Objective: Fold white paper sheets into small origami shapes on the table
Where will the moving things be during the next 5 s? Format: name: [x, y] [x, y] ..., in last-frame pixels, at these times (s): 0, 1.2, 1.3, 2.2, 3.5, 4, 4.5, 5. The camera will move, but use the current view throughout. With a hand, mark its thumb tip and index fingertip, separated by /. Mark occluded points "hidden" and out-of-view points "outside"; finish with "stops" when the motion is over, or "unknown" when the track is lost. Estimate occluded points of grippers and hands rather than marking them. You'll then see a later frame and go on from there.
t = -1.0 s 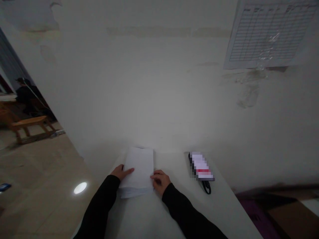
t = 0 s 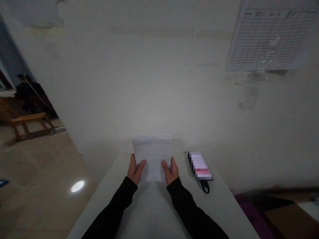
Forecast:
stack of white paper: [153, 158] [137, 168] [137, 166] [141, 177] [126, 165] [129, 164] stops
left hand: [144, 160]/[141, 153] [135, 153]/[136, 152] [134, 154]/[136, 152] [138, 161]/[136, 161] [118, 167]/[120, 166] [132, 180]/[134, 168] [136, 177]/[137, 167] [134, 171]/[137, 169]
right hand: [163, 162]/[164, 158] [161, 169]/[161, 165] [162, 167]/[162, 165] [157, 184]/[159, 168] [142, 181]/[143, 168] [142, 176]/[144, 168] [144, 177]/[144, 169] [147, 169]/[145, 169]

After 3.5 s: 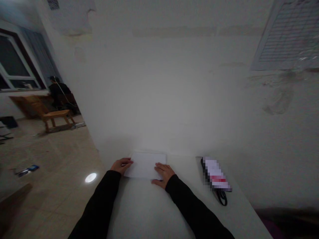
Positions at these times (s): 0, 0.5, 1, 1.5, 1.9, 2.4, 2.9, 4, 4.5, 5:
white paper sheet: hidden hidden hidden hidden [154, 151] [172, 170] hidden [167, 181] [174, 185] [173, 184]
left hand: [130, 165]/[132, 164] [143, 179]/[145, 167] [147, 177]/[148, 166] [146, 171]/[148, 168] [144, 156]/[145, 158] [164, 162]/[164, 165] [161, 158]/[165, 162] [158, 157]/[155, 159] [161, 159]/[160, 163] [160, 159]/[158, 155]
right hand: [153, 182]/[154, 168] [153, 176]/[154, 168] [155, 178]/[155, 170] [158, 170]/[156, 169] [160, 157]/[167, 145] [179, 169]/[177, 173] unknown

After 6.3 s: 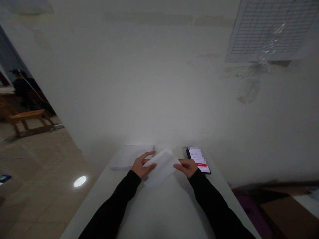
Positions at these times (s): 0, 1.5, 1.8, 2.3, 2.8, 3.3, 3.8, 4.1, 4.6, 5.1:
white paper sheet: [161, 167] [165, 168] [161, 166] [166, 170] [168, 187] [163, 187] [164, 189] [161, 179] [166, 170] [166, 171]
left hand: [157, 165]/[155, 152] [162, 164]/[162, 159] [155, 161]/[154, 157] [162, 164]/[161, 159] [168, 172]/[171, 165] [161, 172]/[162, 173] [165, 177]/[162, 177] [159, 167]/[159, 170] [158, 162]/[160, 167] [161, 165]/[161, 169]
right hand: [175, 165]/[173, 168] [167, 167]/[167, 163] [164, 171]/[161, 171] [173, 164]/[175, 173] [167, 173]/[169, 177] [168, 172]/[167, 173] [167, 172]/[166, 174] [170, 169]/[170, 168] [169, 169]/[169, 169] [170, 168]/[171, 173]

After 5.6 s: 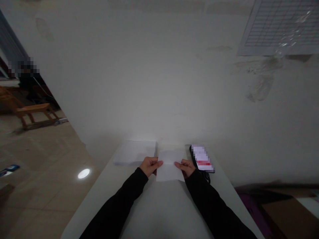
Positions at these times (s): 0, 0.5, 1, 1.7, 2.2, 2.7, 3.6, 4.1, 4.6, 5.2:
white paper sheet: [169, 166] [168, 169] [168, 168] [168, 170] [167, 176] [166, 172] [170, 174] [169, 163] [170, 160] [170, 163]
left hand: [164, 163]/[163, 167] [158, 162]/[163, 161] [167, 166]/[167, 163] [164, 160]/[166, 159] [163, 161]/[164, 163] [162, 159]/[164, 162] [167, 170]/[168, 170] [161, 160]/[162, 158] [160, 162]/[165, 158] [160, 170]/[165, 159]
right hand: [176, 163]/[174, 164] [175, 166]/[174, 165] [177, 165]/[171, 169] [173, 162]/[171, 164] [170, 167]/[168, 167] [173, 163]/[171, 165] [176, 160]/[175, 160] stops

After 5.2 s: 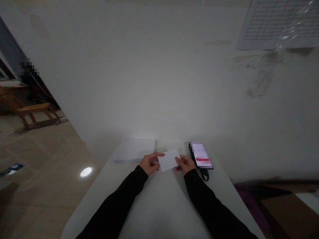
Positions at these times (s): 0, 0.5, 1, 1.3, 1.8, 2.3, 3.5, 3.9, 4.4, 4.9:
white paper sheet: [169, 160] [167, 162] [169, 190] [171, 211] [171, 211] [170, 207] [169, 203] [168, 204] [167, 202] [169, 205]
left hand: [159, 166]/[164, 156] [162, 158]/[164, 160] [158, 188]/[160, 193] [158, 218]/[169, 208] [169, 232]/[168, 236] [166, 222]/[166, 228] [164, 220]/[166, 216] [164, 223]/[168, 212] [166, 223]/[173, 213] [167, 220]/[172, 217]
right hand: [176, 157]/[176, 157] [183, 160]/[181, 150] [179, 198]/[172, 197] [185, 227]/[176, 226] [188, 223]/[182, 221] [182, 205]/[184, 213] [178, 204]/[182, 214] [176, 199]/[180, 207] [174, 197]/[179, 205] [173, 196]/[179, 203]

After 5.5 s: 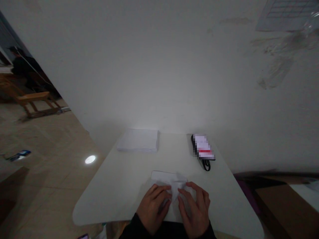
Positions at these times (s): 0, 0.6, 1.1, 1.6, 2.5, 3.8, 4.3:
white paper sheet: [170, 191] [169, 189] [170, 191] [170, 190] [161, 194] [160, 196] [160, 196]
left hand: [168, 202]/[173, 200] [168, 200]/[173, 199] [168, 201]/[172, 199] [163, 200]/[172, 199] [147, 224]/[160, 213] [157, 200]/[151, 199] [154, 190]/[149, 196]
right hand: [182, 198]/[179, 190] [178, 206]/[173, 195] [185, 199]/[181, 188] [178, 206]/[174, 196] [171, 197]/[168, 193] [169, 202]/[165, 199] [169, 203]/[164, 198]

